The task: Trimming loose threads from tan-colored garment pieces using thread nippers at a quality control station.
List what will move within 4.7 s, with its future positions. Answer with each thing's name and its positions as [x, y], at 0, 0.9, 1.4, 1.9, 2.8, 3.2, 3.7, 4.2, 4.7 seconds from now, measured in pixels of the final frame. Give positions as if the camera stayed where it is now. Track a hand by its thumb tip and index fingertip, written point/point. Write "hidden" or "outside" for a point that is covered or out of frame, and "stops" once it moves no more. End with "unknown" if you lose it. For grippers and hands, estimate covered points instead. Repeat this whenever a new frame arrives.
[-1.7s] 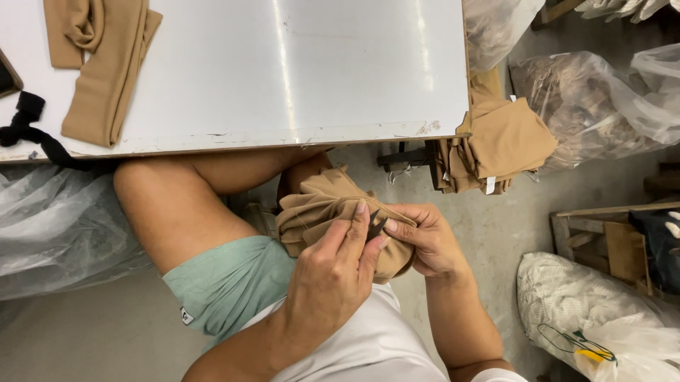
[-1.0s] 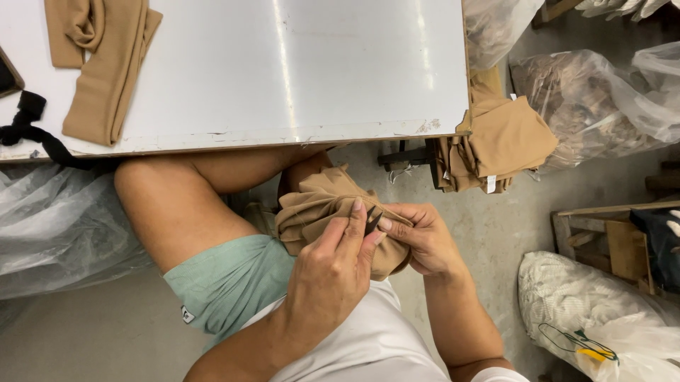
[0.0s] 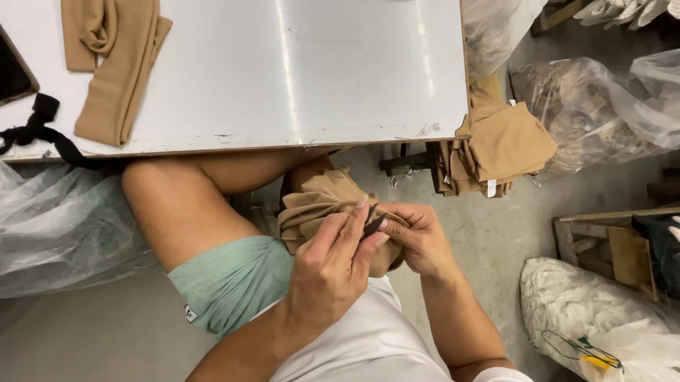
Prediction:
tan garment piece: [334, 208] [337, 191] [329, 191] [330, 196] [334, 204] [333, 203] stops
blue-handled thread nippers: [371, 227] [361, 228] [335, 220] [339, 226] [351, 234] [353, 230] stops
left hand: [380, 233]/[366, 198] [378, 231]/[375, 196] [361, 218]/[356, 192] [355, 224]/[353, 195] [367, 232]/[358, 202] [367, 228]/[357, 200] stops
right hand: [379, 221]/[367, 212] [373, 208]/[372, 209] [364, 211]/[366, 209] [367, 205]/[370, 198] [367, 209]/[369, 202] [365, 212]/[367, 204] [369, 209]/[373, 208] [370, 208]/[376, 211] [364, 216]/[372, 220]

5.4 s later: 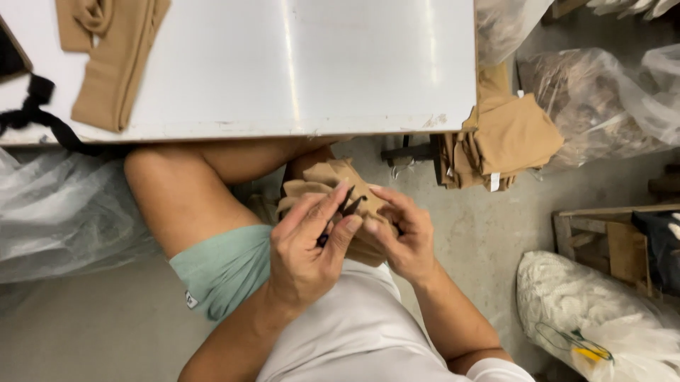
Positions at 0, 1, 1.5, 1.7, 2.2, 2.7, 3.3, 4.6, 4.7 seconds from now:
tan garment piece: [359, 212] [355, 212] [339, 183] [361, 220] [364, 220] [363, 231] [345, 210] [342, 194] [352, 215]
blue-handled thread nippers: [339, 215] [303, 196] [357, 203] [334, 206] [320, 179] [327, 181] [294, 196] [310, 208] [297, 197]
left hand: [355, 212]/[347, 177] [338, 180]/[333, 159] [382, 200]/[376, 205] [364, 197]/[363, 206] [347, 170]/[362, 179] [355, 175]/[368, 188] [312, 167]/[321, 197] [334, 192]/[349, 204] [322, 183]/[335, 200]
right hand: [366, 219]/[369, 198] [383, 184]/[373, 185] [381, 184]/[372, 180] [379, 184]/[370, 180] [403, 172]/[386, 175] [363, 210]/[360, 188] [350, 190]/[345, 184] [359, 227]/[355, 219] [367, 211]/[349, 203]

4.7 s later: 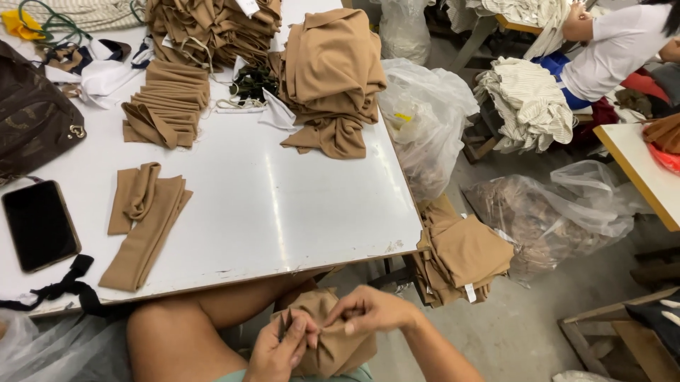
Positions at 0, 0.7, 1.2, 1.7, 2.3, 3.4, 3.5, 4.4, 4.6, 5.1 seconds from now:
tan garment piece: [331, 342] [327, 328] [308, 300] [305, 304] [303, 309] [328, 322] [328, 312] [338, 320] [349, 323] [337, 317]
blue-handled thread nippers: [283, 331] [289, 302] [316, 318] [317, 321] [320, 329] [231, 312] [250, 323] [177, 333] [157, 335] [308, 325]
left hand: [304, 314]/[317, 330] [304, 288]/[321, 298] [332, 301]/[344, 310] [333, 306]/[349, 315] [335, 310]/[354, 315] [244, 285]/[259, 282] [258, 295]/[275, 292] [228, 329]/[244, 316] [182, 297]/[195, 291] [331, 322]/[323, 339]
right hand: [343, 333]/[328, 330] [348, 284]/[350, 285] [325, 311]/[322, 304] [329, 317]/[327, 309] [345, 318]/[335, 330] [356, 334]/[364, 332] [366, 315]/[365, 310] [376, 339]/[391, 343] [393, 321]/[403, 334] [327, 359]/[327, 349]

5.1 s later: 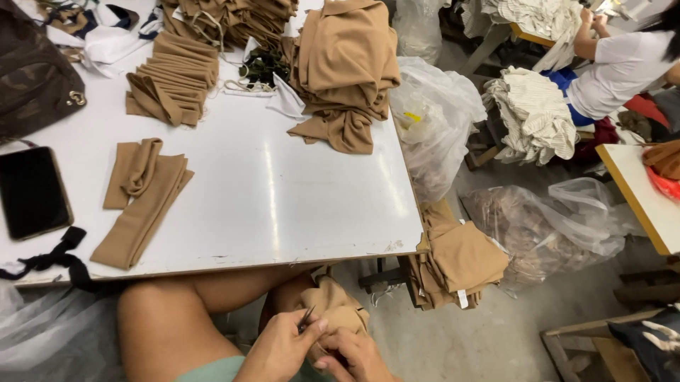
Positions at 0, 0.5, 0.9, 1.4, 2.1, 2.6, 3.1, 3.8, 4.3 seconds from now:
tan garment piece: [335, 313] [350, 345] [346, 325] [337, 320] [340, 339] [324, 307] [325, 320] [312, 309] [314, 303]
blue-handled thread nippers: [305, 319] [318, 333] [305, 318] [296, 316] [329, 304] [316, 316] [302, 312] [311, 327] [316, 337]
left hand: [328, 318]/[319, 334] [351, 326]/[347, 340] [328, 310]/[336, 312] [320, 308]/[321, 310] [343, 298]/[342, 298] [335, 306]/[331, 320] [311, 288]/[317, 306] [334, 337]/[324, 330] [326, 333]/[331, 329]
right hand: [323, 355]/[323, 345] [370, 319]/[359, 309] [378, 332]/[379, 326] [356, 323]/[362, 307] [347, 318]/[351, 311] [344, 318]/[348, 323] [336, 316]/[339, 323] [338, 314]/[335, 323] [334, 338]/[348, 349]

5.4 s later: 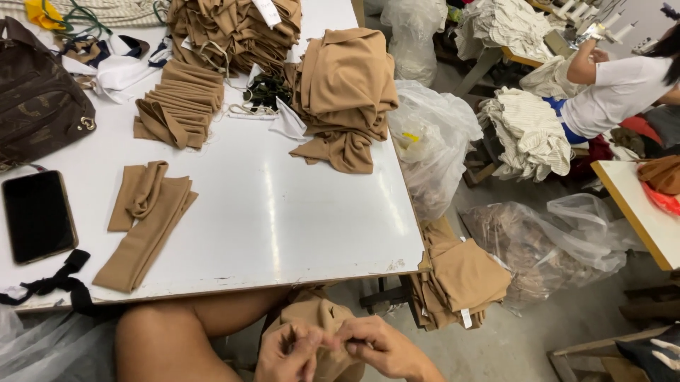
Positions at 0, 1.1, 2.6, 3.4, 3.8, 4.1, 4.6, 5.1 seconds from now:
blue-handled thread nippers: [291, 342] [331, 354] [314, 355] [305, 366] [299, 372] [295, 377] [291, 380] [303, 379]
left hand: [316, 329]/[303, 356] [343, 342]/[334, 351] [330, 336]/[335, 333] [331, 355]/[300, 376] [331, 361]/outside [330, 346]/[297, 380] [310, 344]/[296, 376] [335, 351]/[325, 377]
right hand: [349, 344]/[335, 347] [341, 339]/[340, 339] [349, 344]/[359, 353] [367, 349]/[386, 353] [360, 346]/[357, 348] [356, 359]/[356, 367] [343, 362]/[360, 372] [358, 358]/[363, 359]

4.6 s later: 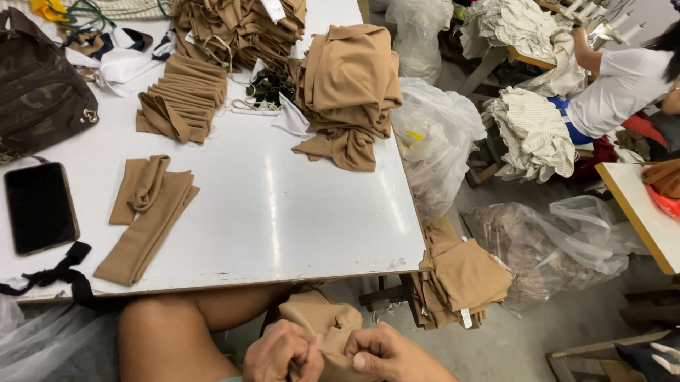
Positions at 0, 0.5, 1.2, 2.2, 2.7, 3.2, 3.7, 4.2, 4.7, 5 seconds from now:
tan garment piece: [325, 331] [328, 323] [339, 342] [309, 315] [308, 315] [321, 318] [308, 314] [319, 320] [325, 329] [328, 337]
blue-handled thread nippers: [294, 370] [307, 370] [298, 340] [345, 332] [334, 341] [334, 347] [339, 357] [338, 354] [309, 340] [288, 336]
left hand: [313, 336]/[299, 367] [339, 343]/[328, 368] [339, 332]/[315, 353] [361, 331]/[349, 335] [341, 338]/[328, 345] [342, 347]/[329, 354] [351, 354]/[334, 362] [353, 360]/[333, 355] [335, 327]/[333, 331] [318, 318]/[321, 334]
right hand: [346, 355]/[362, 366] [360, 351]/[366, 353] [374, 343]/[371, 357] [355, 328]/[352, 308] [354, 326]/[350, 316] [377, 307]/[369, 297] [353, 349]/[346, 348] [370, 350]/[358, 346] [356, 354]/[356, 353] [350, 341]/[353, 352]

